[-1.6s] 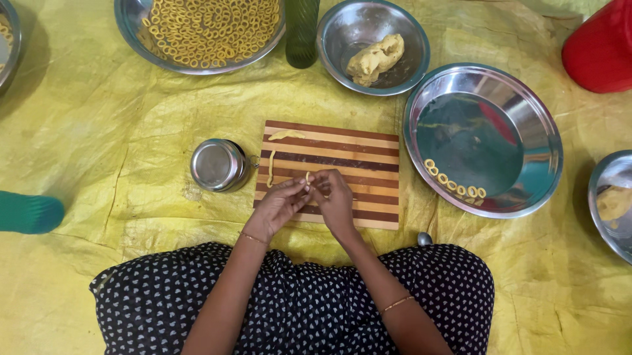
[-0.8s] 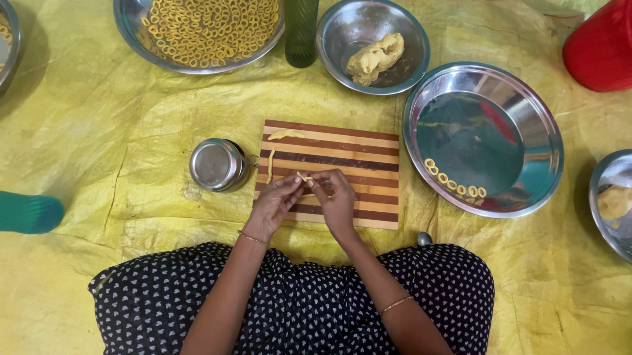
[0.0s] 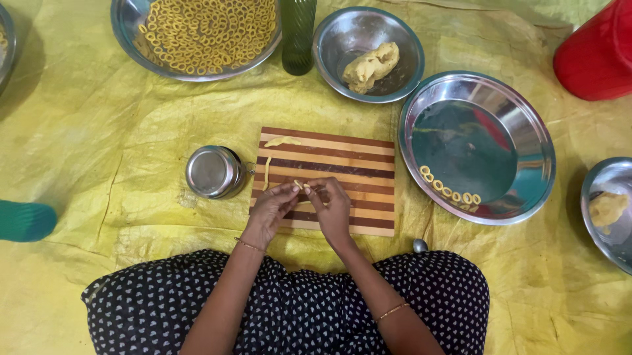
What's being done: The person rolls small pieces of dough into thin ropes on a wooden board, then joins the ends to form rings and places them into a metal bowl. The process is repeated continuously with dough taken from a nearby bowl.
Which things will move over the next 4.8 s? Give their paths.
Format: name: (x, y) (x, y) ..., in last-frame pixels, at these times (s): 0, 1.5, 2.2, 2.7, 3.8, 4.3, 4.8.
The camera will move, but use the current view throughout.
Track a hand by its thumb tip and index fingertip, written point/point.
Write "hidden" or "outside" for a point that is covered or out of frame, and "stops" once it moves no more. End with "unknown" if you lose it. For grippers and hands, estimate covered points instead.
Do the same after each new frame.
small yellow dough ring: (300, 185) (301, 182) (310, 209) (310, 221) (322, 241) (492, 180) (475, 172)
yellow dough rope / ring: hidden hidden (339, 211) (323, 202) stops
left hand: (296, 189)/(297, 187) (300, 186)/(301, 180) (311, 215)/(307, 208) (305, 230)/(310, 224) (320, 250)/(319, 246) (163, 181)/(165, 178) unknown
right hand: (308, 189)/(309, 185) (304, 191)/(307, 185) (313, 221)/(319, 219) (326, 251)/(330, 246) (323, 254)/(317, 235) (492, 181)/(491, 175) (490, 188)/(490, 176)

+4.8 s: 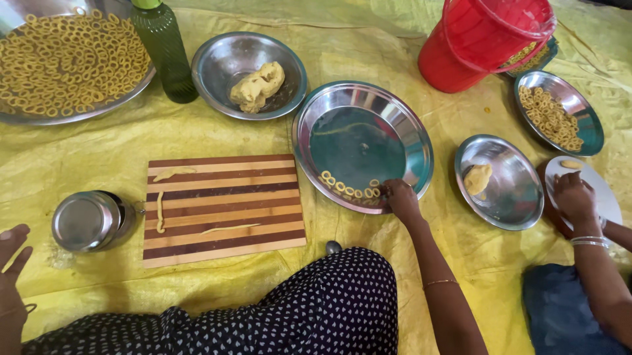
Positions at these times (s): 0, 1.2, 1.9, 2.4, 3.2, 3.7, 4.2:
small yellow dough ring: (374, 182) (382, 193) (382, 200) stops
yellow dough rope / ring: (230, 228) (230, 228) (230, 228) (226, 232) (225, 239) (227, 232) (215, 242)
right hand: (389, 193)/(386, 183) (390, 192)/(396, 187) (309, 202)/(311, 199) (239, 232)/(237, 224) (239, 236)/(232, 235) (241, 235)/(236, 226) (230, 250)/(225, 241)

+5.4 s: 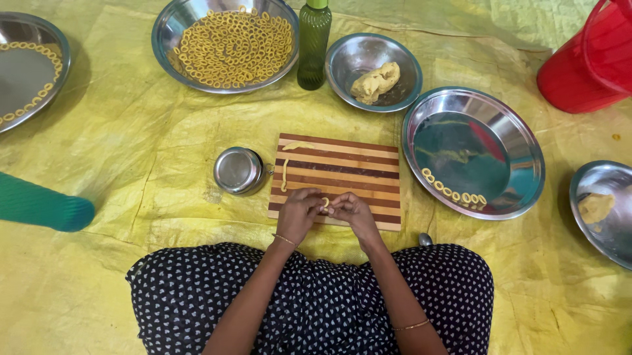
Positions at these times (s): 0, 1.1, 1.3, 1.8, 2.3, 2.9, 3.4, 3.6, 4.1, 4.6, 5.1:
yellow dough rope / ring: (325, 202) (312, 197) (310, 196) (313, 195) (310, 196) (308, 196) (326, 210) (326, 208) (425, 155) (419, 160) (412, 162)
left hand: (321, 208)/(323, 201) (308, 196)/(310, 197) (309, 198)/(310, 196) (309, 196)/(312, 197) (308, 197)/(311, 196) (308, 198)/(309, 197) (320, 214)/(323, 208) (317, 207)/(318, 202) (296, 195)/(295, 192) stops
right hand: (330, 212)/(332, 205) (339, 210)/(335, 201) (338, 211)/(335, 202) (338, 209)/(335, 200) (337, 209)/(335, 199) (336, 208)/(332, 200) (325, 221)/(318, 209) (328, 215)/(321, 199) (426, 160)/(424, 149) (422, 162)/(418, 153) (422, 165)/(418, 159)

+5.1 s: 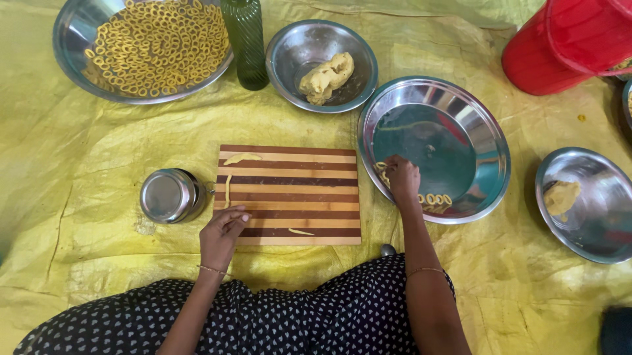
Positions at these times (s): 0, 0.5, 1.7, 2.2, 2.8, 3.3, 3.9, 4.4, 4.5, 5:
yellow dough strip: (227, 191) (227, 191) (227, 191) (233, 196) (305, 226) (296, 231) (313, 213) (307, 211) (308, 208) (309, 214)
short thin dough scrap: (301, 232) (301, 232) (301, 232) (301, 232) (301, 232) (295, 231) (315, 214) hidden hidden hidden
left hand: (245, 219)/(247, 213) (245, 220)/(246, 214) (215, 205)/(217, 201) (219, 200)/(220, 194) (258, 221)/(257, 210) stops
right hand: (391, 166)/(387, 160) (393, 168)/(389, 162) (256, 199)/(251, 193) (240, 202)/(247, 201) (321, 222)/(320, 217) (308, 223)/(308, 220) (326, 209)/(322, 204) (308, 210)/(310, 206) (315, 206)/(315, 204) (320, 211)/(312, 201)

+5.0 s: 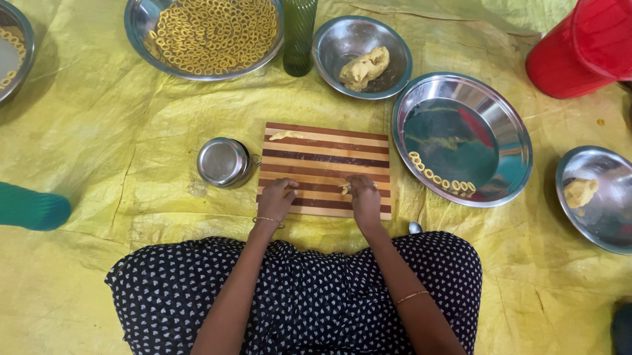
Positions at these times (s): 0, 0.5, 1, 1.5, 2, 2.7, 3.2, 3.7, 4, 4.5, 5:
yellow dough strip: (346, 187) (339, 185) hidden hidden hidden (340, 194) (341, 192) (342, 191) (343, 190) (342, 167) (340, 147)
left hand: (296, 192)/(296, 185) (296, 192)/(296, 186) (296, 199)/(293, 181) (298, 209)/(296, 188) (305, 210)/(295, 190) (304, 215)/(296, 183) (296, 211)/(297, 186) (302, 216)/(298, 187) (300, 216)/(300, 187) stops
right hand: (354, 187)/(347, 177) (343, 190)/(338, 184) (337, 205)/(333, 184) (333, 138)/(357, 126) (326, 134)/(349, 119) (305, 211)/(325, 191) (333, 116)/(352, 103) (318, 155)/(339, 140) (312, 202)/(332, 181) (310, 160)/(326, 140) (301, 136)/(314, 114)

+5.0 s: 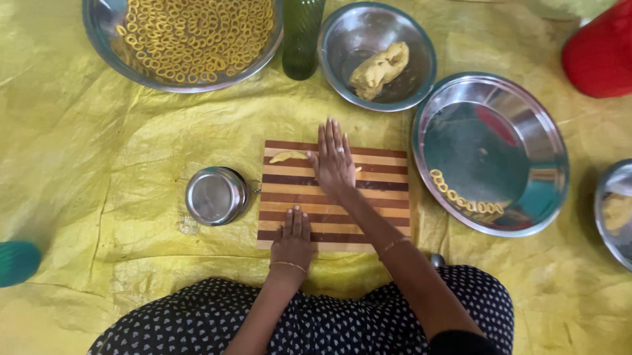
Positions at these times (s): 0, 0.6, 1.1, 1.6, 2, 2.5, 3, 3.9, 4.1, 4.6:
yellow dough strip: (354, 170) (359, 223) (334, 183) (338, 196) (368, 230) (363, 210) (350, 170) (368, 227) (366, 200) (353, 180)
right hand: (307, 151)/(322, 123) (357, 243)/(364, 211) (325, 150)/(333, 123) (334, 176)/(343, 147) (377, 252)/(376, 217) (339, 218)/(346, 185) (321, 135)/(337, 107) (337, 254)/(347, 219) (326, 199)/(341, 169) (321, 152)/(340, 128)

